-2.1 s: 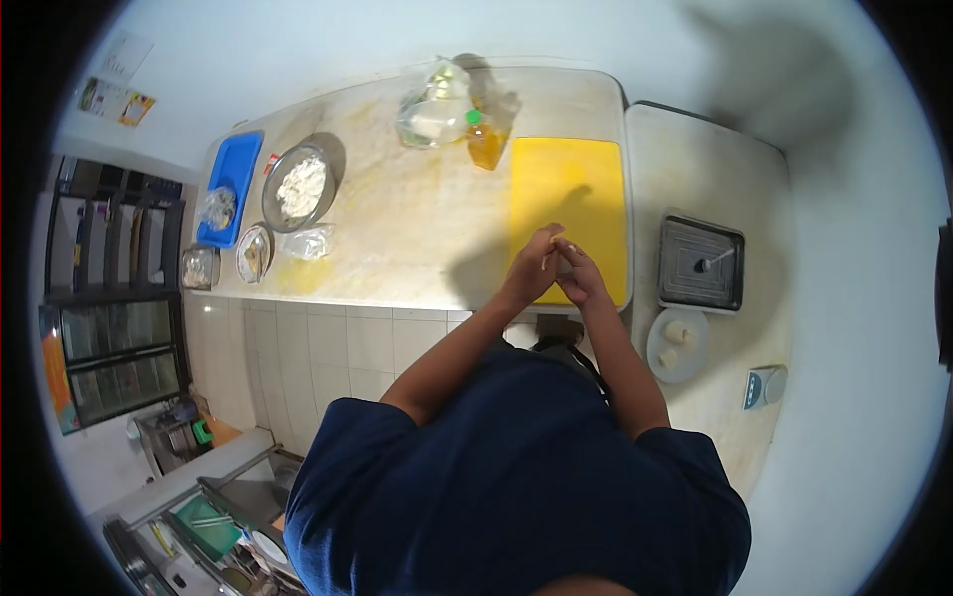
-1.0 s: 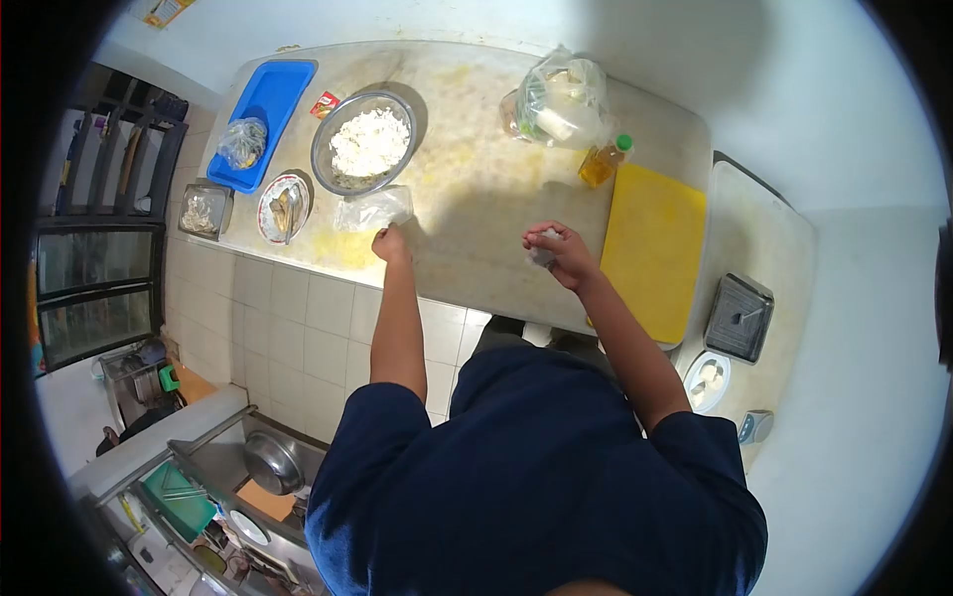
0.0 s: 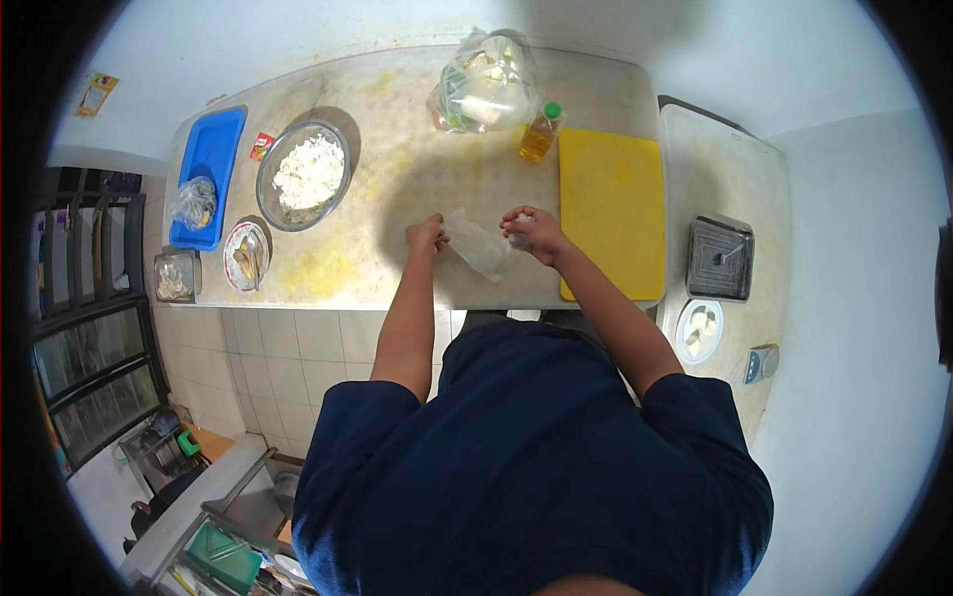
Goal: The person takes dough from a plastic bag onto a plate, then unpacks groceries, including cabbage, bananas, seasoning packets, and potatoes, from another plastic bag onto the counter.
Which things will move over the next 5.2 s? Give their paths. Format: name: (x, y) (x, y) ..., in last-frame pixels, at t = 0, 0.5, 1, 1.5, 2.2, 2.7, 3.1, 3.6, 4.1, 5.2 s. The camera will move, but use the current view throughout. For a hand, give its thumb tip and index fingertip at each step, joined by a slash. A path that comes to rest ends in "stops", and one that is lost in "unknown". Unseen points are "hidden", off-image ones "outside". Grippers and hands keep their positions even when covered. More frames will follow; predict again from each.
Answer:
small crumpled plastic wrapper: (520, 235) (539, 188) hidden hidden hidden hidden hidden hidden hidden hidden
small clear plastic bag: (476, 244) (520, 230) (519, 207) (539, 216) (580, 223) (582, 229) (575, 230) (553, 223) (545, 218) (551, 203)
left hand: (439, 217)/(438, 228) (505, 207)/(503, 205) (504, 194)/(507, 195) (530, 193)/(531, 194) (575, 217)/(576, 212) (585, 223)/(587, 222) (579, 223)/(562, 193) (537, 236)/(539, 216) (545, 222)/(539, 193) (443, 101)/(444, 87)
right hand: (505, 227)/(507, 220) (525, 185)/(529, 176) (512, 206)/(530, 187) (541, 220)/(542, 206) (570, 221)/(588, 202) (573, 230)/(582, 215) (577, 229)/(581, 217) (577, 216)/(574, 209) (568, 224)/(563, 202) (582, 237)/(592, 215)

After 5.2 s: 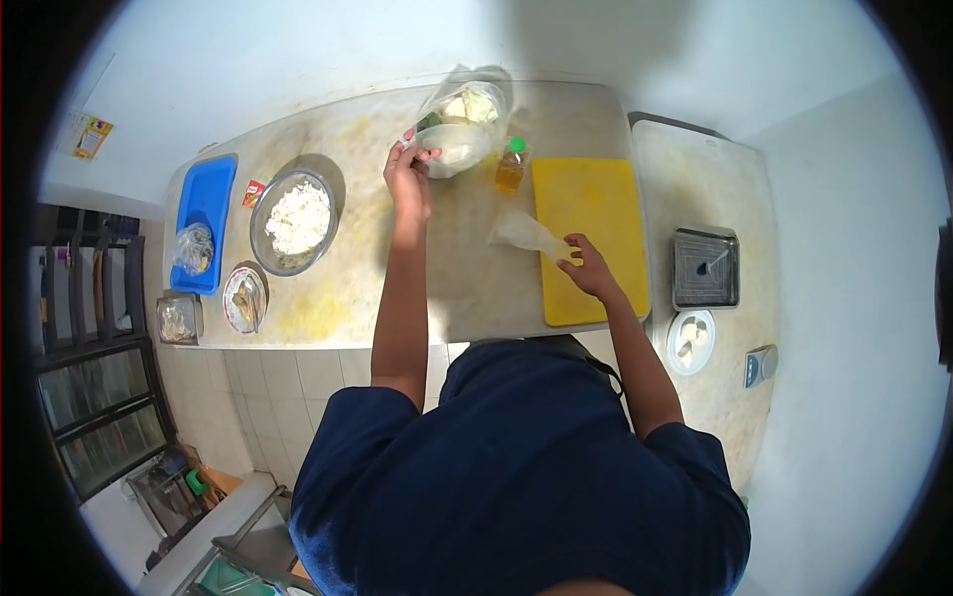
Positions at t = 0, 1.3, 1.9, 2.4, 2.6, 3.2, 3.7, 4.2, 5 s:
large translucent grocery bag: (456, 130) (427, 202) (419, 204) (418, 211) (421, 229) (423, 203) (423, 200) (422, 209) (422, 235)
plastic pouch of white powder: (454, 146) (435, 224) (426, 227) (410, 227) (418, 208) (568, 191) (526, 136) (530, 144) (530, 144)
cabbage wedge: (475, 104) (475, 104) (475, 104) (475, 104) (475, 104) (475, 104) (475, 104) (475, 104) (433, 206)
left hand: (412, 147)/(413, 133) (404, 256)/(400, 227) (415, 259)/(405, 233) (423, 261)/(421, 250) (412, 258)/(408, 248) (429, 255)/(419, 238) (435, 256)/(420, 238) (427, 270)/(406, 247) (430, 295)/(406, 264)
right hand: (559, 264)/(568, 241) (450, 228)/(446, 199) (453, 238)/(433, 205) (441, 228)/(419, 202) (452, 217)/(438, 176) (580, 203)/(582, 176) (542, 152)/(547, 121) (566, 138)/(572, 126) (433, 195)/(423, 185)

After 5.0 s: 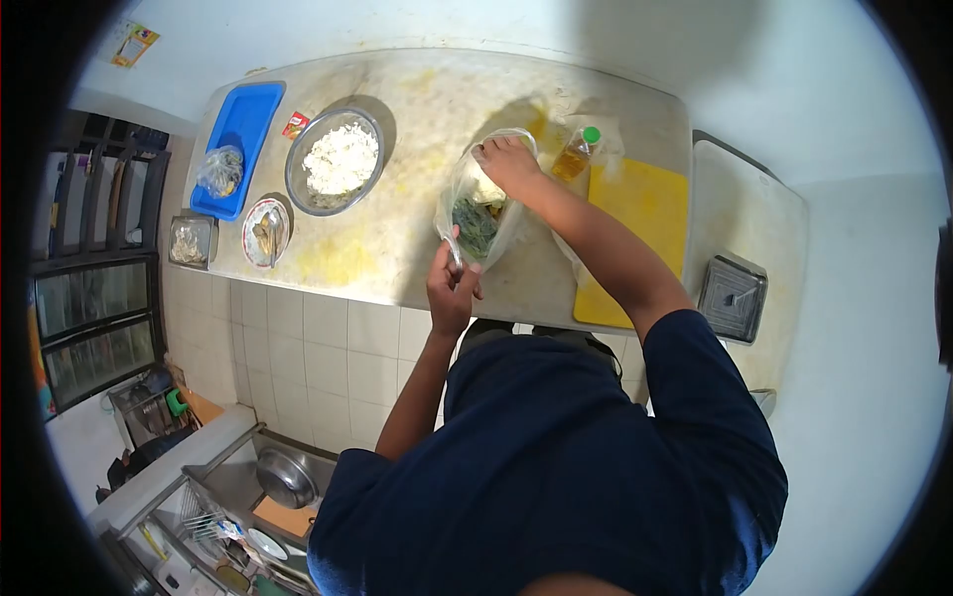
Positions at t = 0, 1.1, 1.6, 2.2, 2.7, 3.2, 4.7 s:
large translucent grocery bag: (482, 204) (487, 217) (476, 202) (476, 202) (476, 202) (476, 202) (461, 227)
cabbage wedge: (490, 176) (502, 196) (468, 195) (398, 241) (369, 258) (356, 255) (346, 252)
bag of green vegetables: (474, 226) (474, 226) (474, 226) (474, 226) (474, 226) (474, 226) (479, 198)
left hand: (476, 267)/(456, 230) (465, 247)/(452, 223) (440, 236)/(415, 187) (370, 242)/(392, 214) (352, 249)/(361, 242) (333, 252)/(327, 273) (430, 242)/(421, 222)
right hand: (493, 165)/(485, 152) (514, 219)/(531, 178) (517, 192)/(512, 164) (439, 247)/(444, 217) (538, 226)/(539, 212) (536, 223)/(538, 213) (467, 235)/(478, 192)

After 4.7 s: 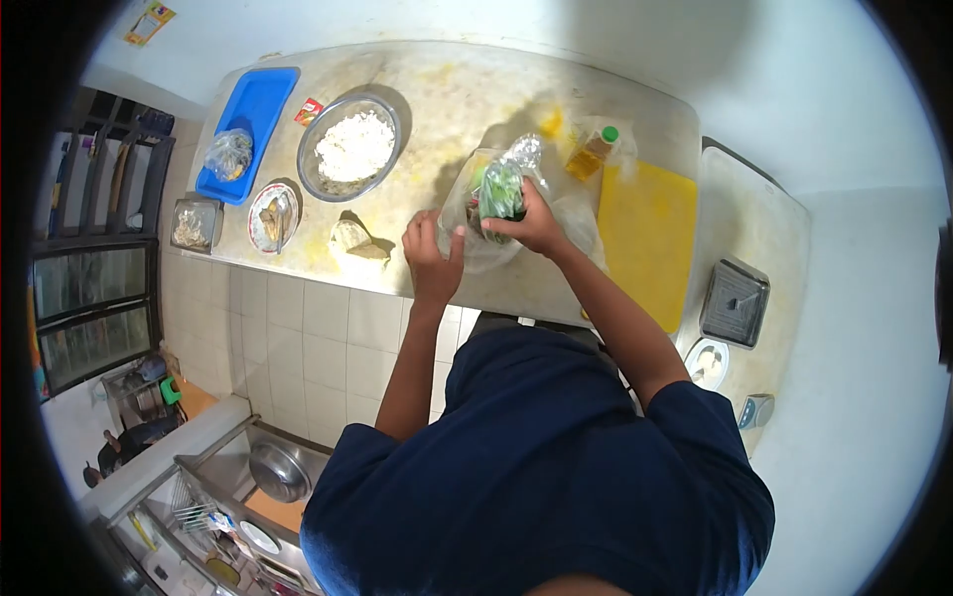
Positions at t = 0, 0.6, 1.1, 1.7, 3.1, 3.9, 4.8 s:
large translucent grocery bag: (479, 218) (495, 206) stops
bag of green vegetables: (503, 188) (406, 207) (408, 214) (408, 223) stops
small clear packet of dark spice: hidden (489, 227) (484, 222) (488, 225) (561, 233) (564, 234) hidden
green and red seasoning packet: (488, 183) (488, 183) (488, 183) (488, 183) (490, 185) (479, 180) (400, 199)
left hand: (449, 231)/(441, 209) (408, 212)/(390, 216) (417, 228)/(389, 230) (457, 236)/(437, 218) (503, 204)/(501, 188) (500, 207)/(492, 183) (392, 210)/(386, 200)
right hand: (487, 225)/(498, 183) (516, 209)/(517, 210) (498, 229)/(499, 215) (491, 241)/(491, 212) (552, 242)/(565, 216) (567, 244)/(576, 218) (521, 248)/(520, 233)

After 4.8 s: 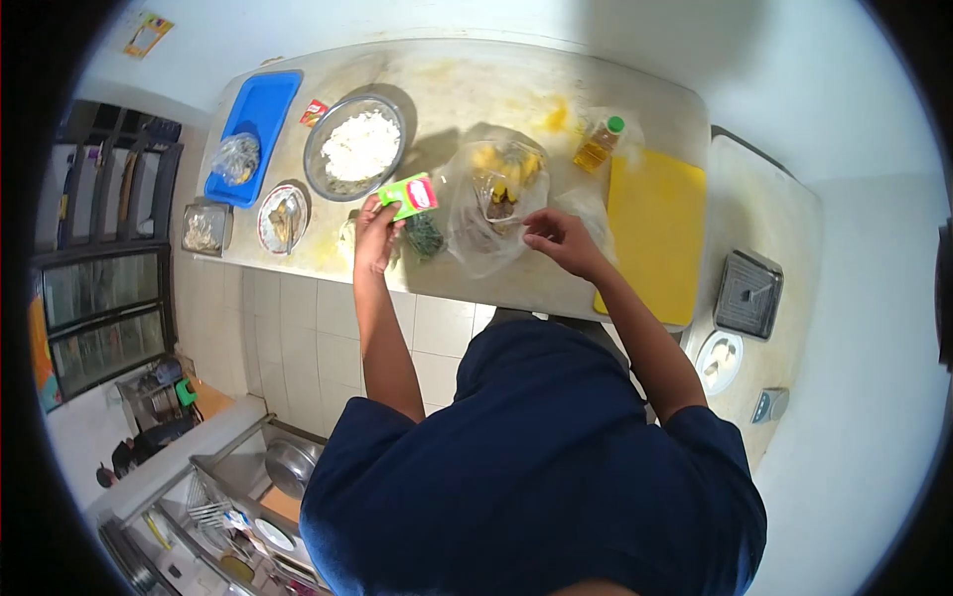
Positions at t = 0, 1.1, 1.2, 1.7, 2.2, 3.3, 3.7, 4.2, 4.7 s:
large translucent grocery bag: (496, 201) (489, 202) (493, 198) (510, 188) (511, 176) (507, 190) (505, 199) (513, 212) (509, 221)
green and red seasoning packet: (407, 197) (326, 246) stops
bunch of bananas: (505, 170) (505, 170) (505, 170) (505, 170) (515, 174) (516, 180) (518, 200) (526, 218) (516, 220)
left hand: (398, 208)/(392, 198) (398, 229)/(392, 221) (464, 230)/(464, 220) (521, 183)/(522, 173) (515, 148)/(514, 147) (520, 161)/(507, 161) (523, 185)/(514, 171) (519, 219)/(518, 195) (526, 216)/(509, 212)
right hand: (528, 242)/(527, 227) (512, 217)/(505, 196) (515, 209)/(508, 186) (529, 205)/(517, 169) (532, 195)/(529, 163) (535, 194)/(540, 161) (533, 184)/(535, 169) (538, 210)/(540, 205) (545, 210)/(547, 209)

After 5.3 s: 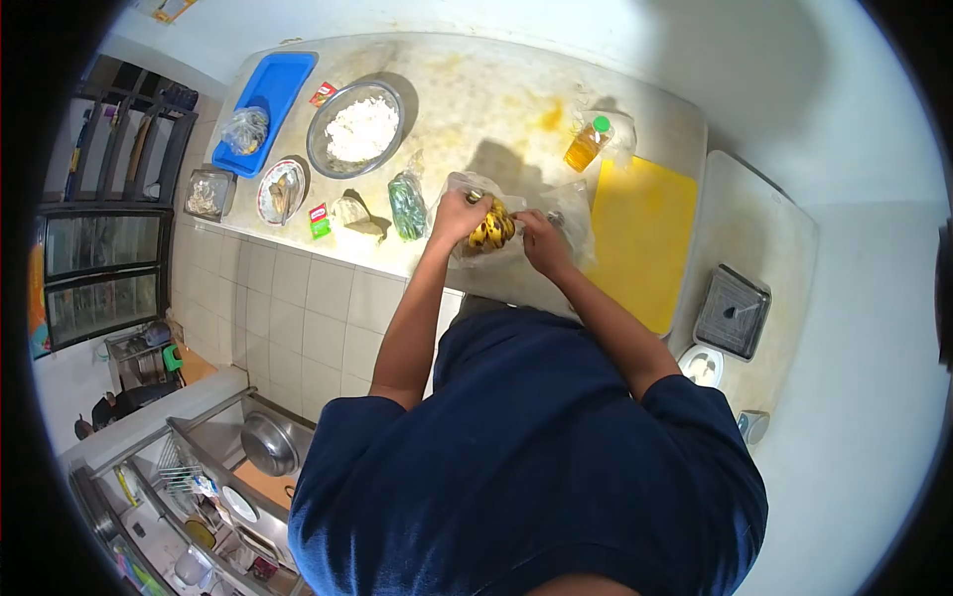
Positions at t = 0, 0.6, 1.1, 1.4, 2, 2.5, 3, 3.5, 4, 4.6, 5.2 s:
large translucent grocery bag: (482, 219) (477, 216) (473, 214) (477, 211) (480, 211) (481, 214) (492, 222) (504, 231) (503, 243) (507, 228) (504, 237)
bunch of bananas: (490, 223) (493, 221) (433, 134) (450, 150) (446, 168) (448, 182) stops
clear bag of potatoes: hidden hidden (466, 226) (466, 226) (466, 226) (466, 226) (466, 226) (480, 235) (500, 227) (518, 207) (535, 159)
left hand: (489, 200)/(480, 200) (492, 224)/(484, 196) (445, 149)/(425, 126) (450, 177)/(451, 157) (446, 186)/(446, 179) (439, 229)/(437, 230) (454, 232)/(459, 236) (461, 238)/(467, 241) (460, 238)/(459, 237) (479, 234)/(488, 191) (468, 251)/(474, 212)
right hand: (529, 228)/(516, 215) (516, 207)/(513, 198) (505, 202)/(514, 178) (509, 206)/(515, 178) (511, 212)/(513, 189) (511, 216)/(508, 202) (490, 248)/(499, 224) (495, 243)/(508, 228) (531, 239)/(539, 215) (553, 234)/(552, 208) (549, 180)/(563, 161)

